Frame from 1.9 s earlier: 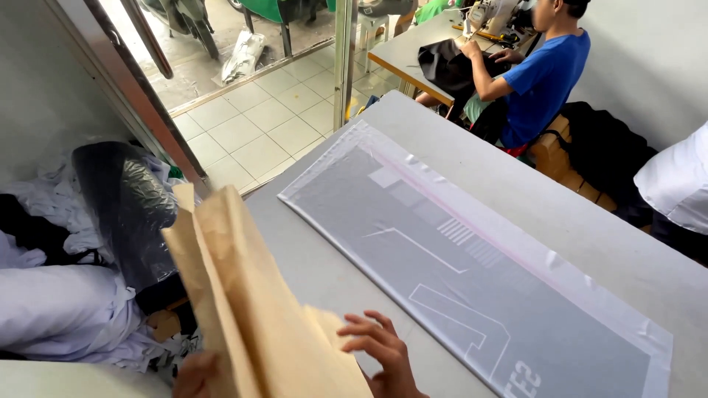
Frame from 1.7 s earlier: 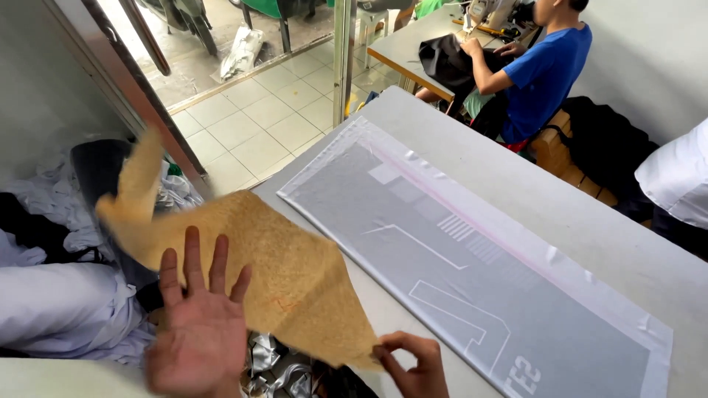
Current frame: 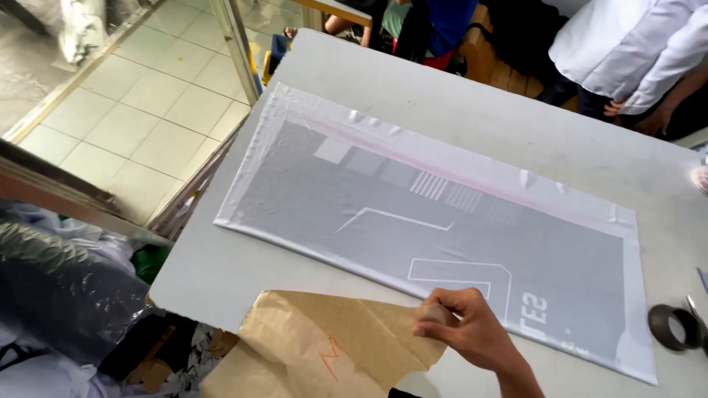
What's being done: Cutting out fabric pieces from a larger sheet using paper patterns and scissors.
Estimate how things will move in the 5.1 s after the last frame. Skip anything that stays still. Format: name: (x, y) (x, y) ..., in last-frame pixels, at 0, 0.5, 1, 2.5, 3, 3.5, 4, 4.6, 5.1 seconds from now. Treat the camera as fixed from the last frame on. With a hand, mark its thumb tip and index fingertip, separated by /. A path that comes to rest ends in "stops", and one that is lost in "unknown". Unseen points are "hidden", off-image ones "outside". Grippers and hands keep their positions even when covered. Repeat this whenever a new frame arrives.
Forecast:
brown paper pattern marked LM: (315, 348) (423, 302) (512, 252) (489, 265) (485, 263) (486, 257) (485, 258) (477, 258) (471, 257)
right hand: (411, 326)/(427, 329) (615, 329)/(617, 347) (650, 325)/(657, 345) (613, 344)/(622, 358) (609, 345)/(625, 360) (609, 344)/(626, 361) (613, 348)/(620, 342) (618, 355)/(585, 331) (580, 347)/(589, 336)

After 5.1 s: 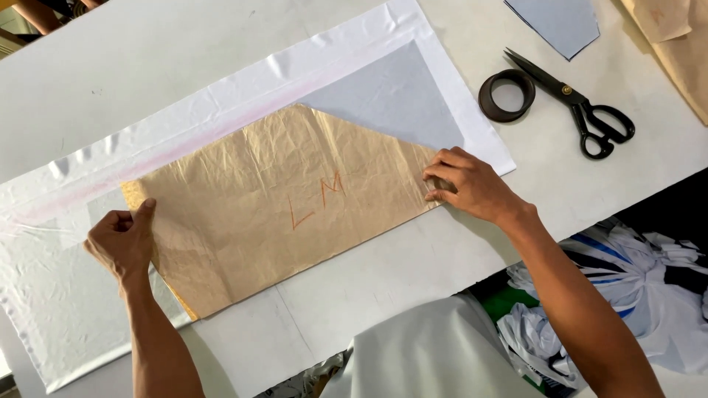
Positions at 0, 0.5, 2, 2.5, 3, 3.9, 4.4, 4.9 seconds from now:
dark brown tape roll: (507, 96) (507, 96) (515, 90) (389, 131) (380, 185) stops
black tailor's scissors: (570, 96) (570, 96) (570, 96) (570, 96) (570, 96) (570, 96) (570, 97) (572, 125)
left hand: (150, 198)/(140, 234) (148, 198)/(130, 210) (517, 109)/(508, 87) (409, 153)/(375, 104) (395, 210)/(371, 166) (414, 201)/(416, 187) (441, 185)/(451, 178) (457, 186)/(461, 175)
right hand: (428, 200)/(428, 183) (434, 195)/(417, 185) (441, 196)/(444, 191) (438, 193)/(418, 189) (438, 195)/(431, 204) (447, 191)/(439, 189) (588, 137)/(594, 121) (559, 173)/(580, 138)

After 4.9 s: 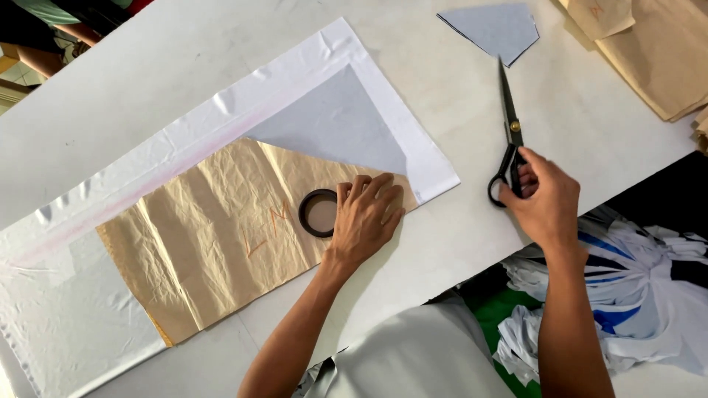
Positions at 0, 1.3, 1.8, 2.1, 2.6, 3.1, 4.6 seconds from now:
black tailor's scissors: (514, 135) (445, 267) (444, 268) (443, 265) (440, 259) (436, 251) (424, 232)
left hand: (396, 208)/(397, 197) (373, 206)/(398, 187) (375, 206)/(398, 186) (377, 207)/(399, 187) (376, 204)/(399, 185) (375, 205)/(400, 183) (382, 203)/(399, 184)
right hand: (502, 187)/(518, 150) (454, 314)/(454, 273) (451, 316)/(454, 274) (451, 313)/(451, 271) (446, 306)/(447, 265) (440, 298)/(445, 257) (408, 280)/(429, 236)

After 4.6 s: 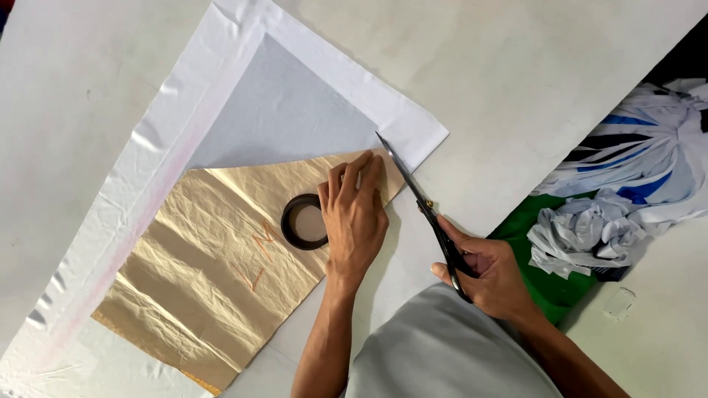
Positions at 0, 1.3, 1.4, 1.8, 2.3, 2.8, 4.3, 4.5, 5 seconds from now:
black tailor's scissors: (427, 210) (407, 180) (406, 178) (398, 162) (389, 143) (389, 130) (568, 83) (527, 102) (513, 114)
left hand: (369, 190)/(381, 162) (371, 187)/(384, 160) (371, 187)/(383, 160) (373, 188)/(385, 160) (372, 191)/(384, 163) (377, 190)/(383, 167) (388, 194)/(388, 179) (366, 193)/(367, 169) (372, 164)/(291, 175)
right hand: (427, 270)/(435, 213) (406, 236)/(413, 191) (403, 233)/(412, 184) (400, 219)/(406, 174) (388, 197)/(396, 154) (400, 182)/(397, 140) (626, 116)/(590, 67) (590, 122)/(543, 86) (574, 116)/(524, 102)

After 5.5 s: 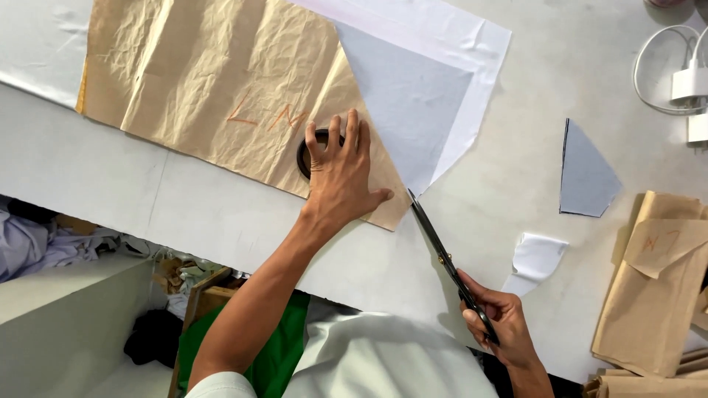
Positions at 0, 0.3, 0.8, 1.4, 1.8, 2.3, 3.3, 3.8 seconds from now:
black tailor's scissors: (447, 262) (446, 259) (443, 253) (437, 242) (438, 238) (430, 226) (423, 209) (420, 205)
left hand: (389, 196)/(360, 125) (390, 196)/(360, 126) (390, 199)/(360, 126) (389, 198)/(360, 127) (390, 198)/(360, 128) (389, 197)/(360, 127) (367, 159)/(363, 129) (370, 159)/(361, 126)
right hand: (464, 313)/(458, 271) (462, 308)/(458, 267) (454, 303)/(452, 261) (449, 289)/(448, 250) (447, 284)/(447, 245) (439, 272)/(440, 233) (433, 259)/(434, 224) (430, 257)/(432, 219)

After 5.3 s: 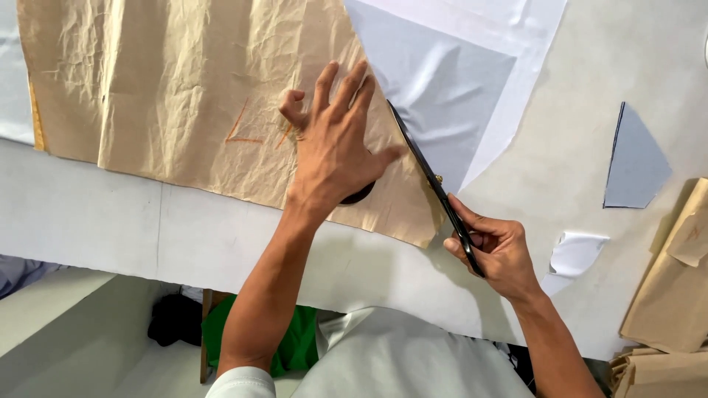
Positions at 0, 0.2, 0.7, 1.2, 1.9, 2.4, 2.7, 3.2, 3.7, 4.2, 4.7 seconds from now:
black tailor's scissors: (437, 187) (433, 180) (428, 166) (422, 154) (413, 138) (405, 125) (404, 121) (397, 112) (391, 99) (380, 85) (370, 65)
left hand: (407, 151)/(368, 78) (341, 113)/(371, 93) (363, 121)/(356, 63) (368, 120)/(350, 43) (367, 121)/(349, 32) (367, 121)/(347, 29) (367, 120)/(347, 30) (368, 122)/(345, 26) (366, 122)/(344, 28) (369, 121)/(339, 18) (364, 116)/(339, 14)
right hand: (446, 241)/(448, 197) (441, 235)/(444, 191) (438, 223)/(439, 179) (432, 211)/(433, 167) (423, 197)/(427, 152) (418, 184)/(421, 138) (415, 184)/(418, 136) (408, 171)/(412, 126) (396, 159)/(404, 112) (381, 147)/(391, 102) (369, 125)/(381, 83)

